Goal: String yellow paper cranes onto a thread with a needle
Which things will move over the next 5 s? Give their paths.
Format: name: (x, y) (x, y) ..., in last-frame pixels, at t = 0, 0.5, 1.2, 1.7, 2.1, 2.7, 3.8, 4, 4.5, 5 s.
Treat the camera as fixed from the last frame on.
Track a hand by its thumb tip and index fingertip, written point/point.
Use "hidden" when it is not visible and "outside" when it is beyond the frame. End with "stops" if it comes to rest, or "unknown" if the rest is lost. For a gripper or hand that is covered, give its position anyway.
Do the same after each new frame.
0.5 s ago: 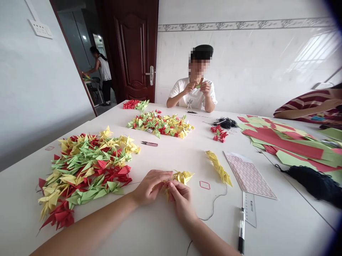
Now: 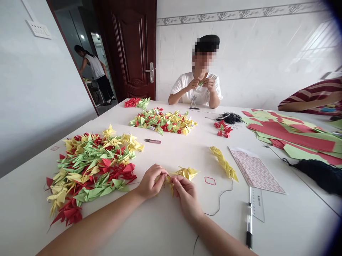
black thread: (134, 183) (169, 175) (168, 172) (168, 173) (168, 173) (168, 173) (168, 174) stops
right hand: (173, 178)/(170, 182) (175, 178)/(171, 180) (171, 180)/(167, 179) (170, 180)/(166, 178) (170, 181)/(165, 179) (170, 180)/(165, 179) (169, 181)/(163, 181) (168, 182)/(163, 183) (168, 183)/(162, 182) (169, 184)/(165, 181)

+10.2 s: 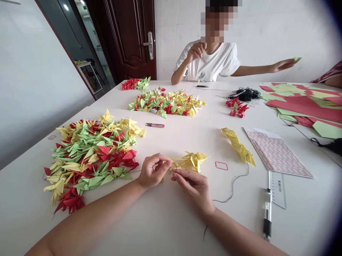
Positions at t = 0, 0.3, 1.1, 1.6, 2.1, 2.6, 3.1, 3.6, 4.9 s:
sewing needle: hidden (175, 167) (178, 165) (178, 165) (179, 165) (178, 165) (178, 165) (178, 166) (215, 148)
black thread: (174, 164) (174, 163) (174, 163) (174, 164) (175, 167) (175, 167) (175, 167) (174, 168) (191, 170)
left hand: (170, 163)/(171, 165) (170, 161)/(170, 165) (169, 165)/(168, 168) (169, 166)/(167, 170) (170, 168)/(162, 175) (170, 168)/(162, 176) (169, 168)/(162, 175) (169, 168)/(161, 175) (182, 168)/(181, 173)
right hand: (175, 175)/(171, 171) (177, 174)/(174, 171) (178, 172)/(177, 169) (178, 173)/(178, 171) (180, 170)/(181, 175) (179, 170)/(180, 175) (179, 171)/(180, 174) (180, 171)/(181, 176) (209, 157)/(203, 160)

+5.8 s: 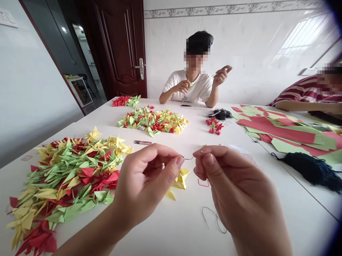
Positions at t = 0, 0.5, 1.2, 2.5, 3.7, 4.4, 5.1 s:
sewing needle: (203, 147) (198, 153) (191, 157) (182, 160) (179, 160) (184, 153) (222, 143)
black thread: (188, 159) (186, 166) (186, 165) (179, 160) (178, 160) (185, 172) (197, 166)
small bunch of strung yellow paper cranes: (179, 180) (180, 184) (182, 181) (180, 182) (180, 182) (176, 186) (177, 189)
left hand: (180, 160)/(182, 164) (178, 167)/(181, 174) (179, 170)/(176, 176) (173, 164)/(174, 173) (177, 164)/(176, 173) (179, 155)/(176, 159) (184, 174)/(182, 177)
right hand: (203, 153)/(195, 154) (202, 161)/(197, 153) (196, 162)/(190, 154) (187, 167)/(188, 156) (182, 168)/(176, 161) (193, 151)/(191, 155) (235, 135)/(233, 146)

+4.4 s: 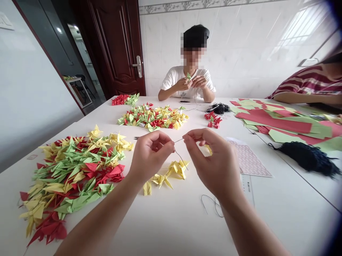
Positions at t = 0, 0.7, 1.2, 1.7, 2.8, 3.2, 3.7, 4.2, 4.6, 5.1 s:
sewing needle: (179, 140) (212, 128) (197, 128) (196, 132) (188, 143) (184, 147) stops
black thread: (180, 157) (191, 151) (189, 155) (188, 147) (190, 147) (183, 143) (182, 143) (185, 145) stops
small bunch of strung yellow paper cranes: (174, 172) (175, 176) (174, 174) (176, 177) (171, 190) (169, 188) (169, 186) (172, 186) stops
left hand: (175, 143)/(173, 147) (181, 160)/(179, 163) (183, 155)/(178, 159) (183, 147)/(181, 151) (182, 151)/(181, 153) (179, 148)/(176, 151) (179, 147)/(176, 151) (182, 149)/(183, 154) (184, 152)/(185, 154) (183, 153)/(185, 152)
right hand: (187, 138)/(185, 142) (223, 119)/(222, 130) (197, 127)/(200, 133) (203, 133)/(201, 132) unknown

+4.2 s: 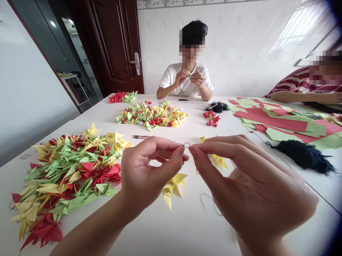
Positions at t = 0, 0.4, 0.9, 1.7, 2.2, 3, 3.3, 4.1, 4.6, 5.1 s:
sewing needle: (187, 146) (187, 147) (186, 147) (189, 149) (190, 150) (184, 145) (185, 145) (196, 142) (193, 137) (188, 137)
black thread: (186, 143) (188, 144) (187, 144) (189, 145) (190, 146) (183, 144) (184, 144) (189, 153) (184, 140) (198, 133)
left hand: (184, 148)/(184, 153) (186, 150)/(187, 153) (184, 152)/(187, 151) (183, 154)/(187, 149) (181, 153)/(189, 148) (183, 146)/(183, 149) (183, 148)/(182, 149) (198, 164)/(191, 152) (187, 152)/(184, 169) (181, 150)/(185, 155)
right hand: (196, 152)/(193, 152) (195, 152)/(191, 153) (193, 150)/(189, 151) (194, 159)/(193, 155) (194, 158)/(195, 155) (190, 152)/(186, 149) (185, 153)/(182, 155) (195, 148)/(193, 148) (195, 145)/(194, 144) (200, 142)/(201, 145)

